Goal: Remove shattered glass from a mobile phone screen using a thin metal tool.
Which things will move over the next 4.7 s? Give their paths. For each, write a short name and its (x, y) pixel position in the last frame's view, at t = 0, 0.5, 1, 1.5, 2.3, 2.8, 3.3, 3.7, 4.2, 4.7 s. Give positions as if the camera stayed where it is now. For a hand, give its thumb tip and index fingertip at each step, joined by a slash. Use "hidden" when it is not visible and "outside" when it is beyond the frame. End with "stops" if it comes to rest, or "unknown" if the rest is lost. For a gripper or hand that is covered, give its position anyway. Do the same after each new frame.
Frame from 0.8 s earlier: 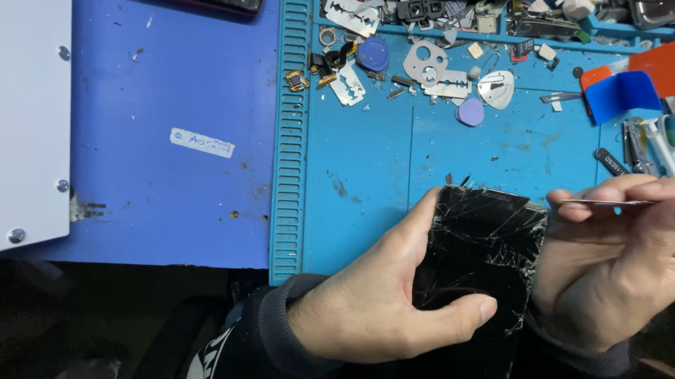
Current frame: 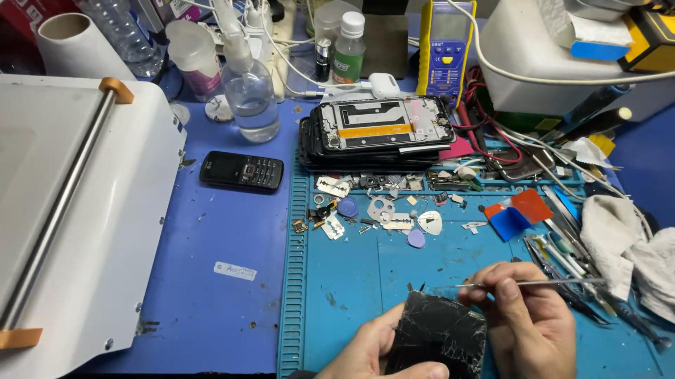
shattered black phone screen: (441, 342) (438, 342) (431, 367) (426, 360) (428, 358) (428, 357) (420, 348) (417, 345) stops
thin metal scalpel: (530, 283) (520, 288) (522, 287) (511, 287) (502, 285) (498, 291) (515, 280) (507, 294) stops
left hand: (438, 376)/(452, 307) (432, 364)/(431, 286) (434, 378)/(439, 308) (423, 368)/(434, 309) (420, 368)/(435, 319) (418, 367)/(432, 321) (414, 355)/(426, 314) (413, 351)/(423, 309) stops
right hand: (506, 284)/(492, 283) (506, 288)/(491, 289) (514, 287)/(498, 286) (519, 279)/(501, 284) (509, 276)/(494, 287) (507, 283)/(497, 290) (534, 278)/(516, 274) (526, 285)/(509, 286) stops

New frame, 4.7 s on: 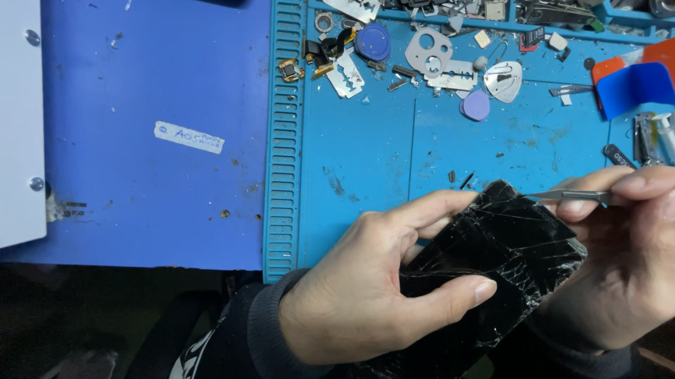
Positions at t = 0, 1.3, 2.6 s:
right hand: (669, 200)/(633, 188) (668, 199)/(625, 189) (662, 202)/(616, 193)

